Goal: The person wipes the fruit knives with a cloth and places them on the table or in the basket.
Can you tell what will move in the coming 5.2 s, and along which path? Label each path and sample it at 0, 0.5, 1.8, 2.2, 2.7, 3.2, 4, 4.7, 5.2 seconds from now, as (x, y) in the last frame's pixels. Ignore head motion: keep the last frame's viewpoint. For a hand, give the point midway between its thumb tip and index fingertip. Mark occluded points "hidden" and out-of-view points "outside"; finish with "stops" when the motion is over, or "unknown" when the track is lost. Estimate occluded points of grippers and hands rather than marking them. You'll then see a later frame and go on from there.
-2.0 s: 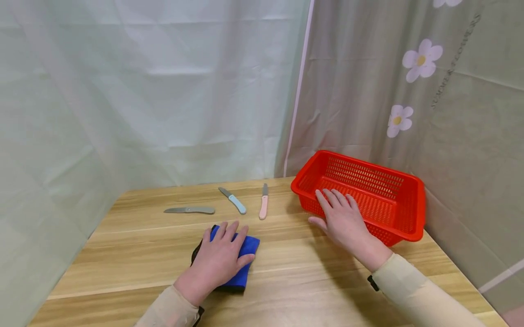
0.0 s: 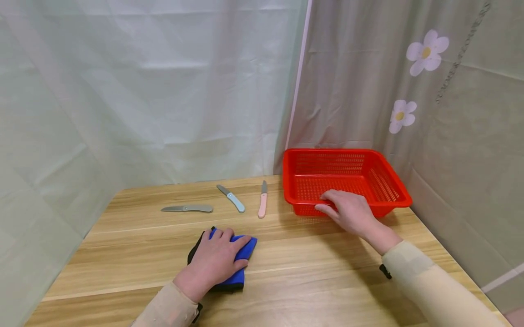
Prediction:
blue cloth with black edge: (228, 260) (228, 260) (227, 254) (224, 245) (220, 243) (215, 242) (215, 244) (219, 245) (216, 248)
pink-handled fruit knife: (263, 199) (263, 199) (263, 199) (263, 199) (263, 199) (263, 199) (263, 199) (262, 202) (267, 210)
left hand: (240, 251) (239, 251) (233, 237) (229, 224) (226, 221) (219, 219) (221, 221) (222, 223) (219, 226)
right hand: (312, 209) (313, 208) (311, 207) (308, 199) (286, 205) (258, 222) (246, 223) (247, 233) (254, 240)

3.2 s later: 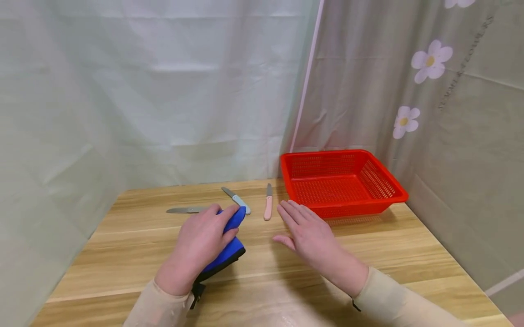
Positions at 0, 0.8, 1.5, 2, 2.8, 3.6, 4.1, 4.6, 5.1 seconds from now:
blue cloth with black edge: (227, 243) (227, 244) (229, 247) (227, 249) (226, 251) (231, 251) (243, 239) (253, 242) (256, 241)
pink-handled fruit knife: (269, 202) (269, 202) (269, 204) (274, 212) (274, 210) (272, 221) (275, 220) (278, 218) (280, 217)
left hand: (229, 220) (230, 222) (231, 224) (229, 227) (228, 229) (233, 229) (244, 217) (258, 221) (262, 222)
right hand: (267, 224) (253, 224) (254, 234) (262, 241) (269, 223) (273, 229) (274, 226) (273, 224) (274, 222)

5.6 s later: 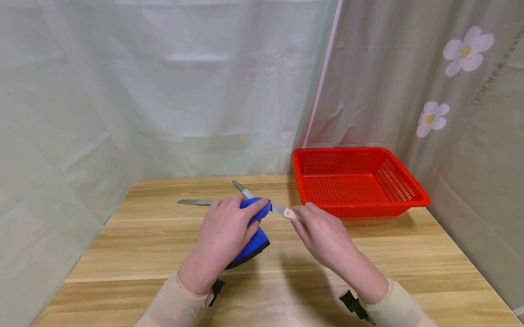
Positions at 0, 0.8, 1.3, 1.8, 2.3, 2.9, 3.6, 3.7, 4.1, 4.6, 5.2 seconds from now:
blue cloth with black edge: (250, 233) (244, 227) (262, 239) (255, 236) (245, 231) (240, 228) (246, 230) (248, 231) (258, 239) (262, 244) (254, 237)
left hand: (256, 213) (248, 206) (269, 219) (261, 215) (249, 208) (242, 203) (249, 206) (250, 207) (264, 217) (270, 223) (260, 215)

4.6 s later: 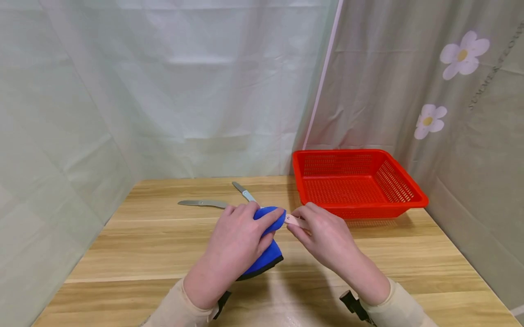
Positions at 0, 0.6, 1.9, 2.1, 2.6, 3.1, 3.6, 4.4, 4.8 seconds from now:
blue cloth with black edge: (263, 243) (255, 237) (259, 235) (264, 240) (263, 241) (254, 235) (245, 229) (240, 232) (238, 234)
pink-handled fruit knife: (292, 220) (290, 217) (291, 217) (292, 218) (291, 218) (291, 216) (291, 216) (315, 194) (319, 182)
left hand: (270, 223) (260, 215) (264, 214) (271, 220) (270, 220) (259, 212) (249, 206) (243, 206) (242, 208)
right hand: (282, 226) (283, 225) (284, 223) (284, 224) (284, 225) (284, 224) (285, 223) (312, 203) (317, 191)

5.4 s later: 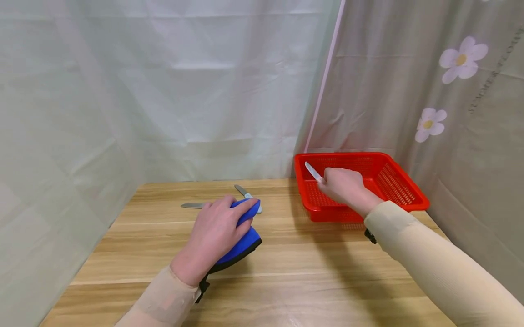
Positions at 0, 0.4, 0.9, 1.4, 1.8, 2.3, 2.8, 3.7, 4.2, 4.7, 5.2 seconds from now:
blue cloth with black edge: (241, 235) (241, 239) (239, 244) (240, 247) (239, 248) (238, 247) (236, 248) (223, 248) (212, 247) (204, 248) (204, 247)
pink-handled fruit knife: (318, 178) (318, 180) (316, 185) (314, 190) (313, 192) (313, 193) (313, 192) hidden hidden (316, 196) (316, 196)
left hand: (244, 210) (245, 214) (243, 221) (245, 223) (244, 223) (243, 223) (241, 223) (226, 222) (215, 221) (207, 220) (206, 221)
right hand: (317, 187) (317, 192) (317, 201) (313, 204) (312, 206) (311, 206) (311, 206) (289, 176) (265, 184) (247, 198) (245, 204)

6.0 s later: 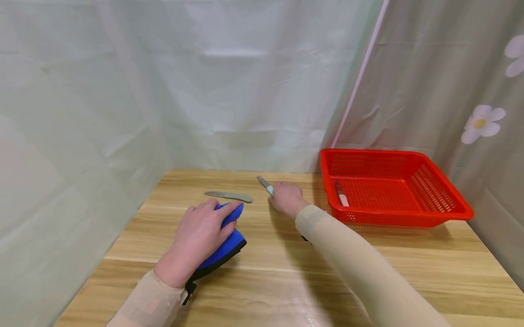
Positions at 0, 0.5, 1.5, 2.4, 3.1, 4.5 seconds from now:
blue cloth with black edge: (224, 239) (227, 238) (256, 230) (277, 230) (280, 233) (260, 219)
light-blue-handled fruit knife: (270, 190) (271, 193) (298, 207) (307, 210) (310, 213) (312, 207)
left hand: (228, 213) (232, 211) (259, 205) (284, 208) (288, 212) (263, 194)
right hand: (266, 198) (274, 198) (296, 215) (305, 217) (305, 220) (310, 216)

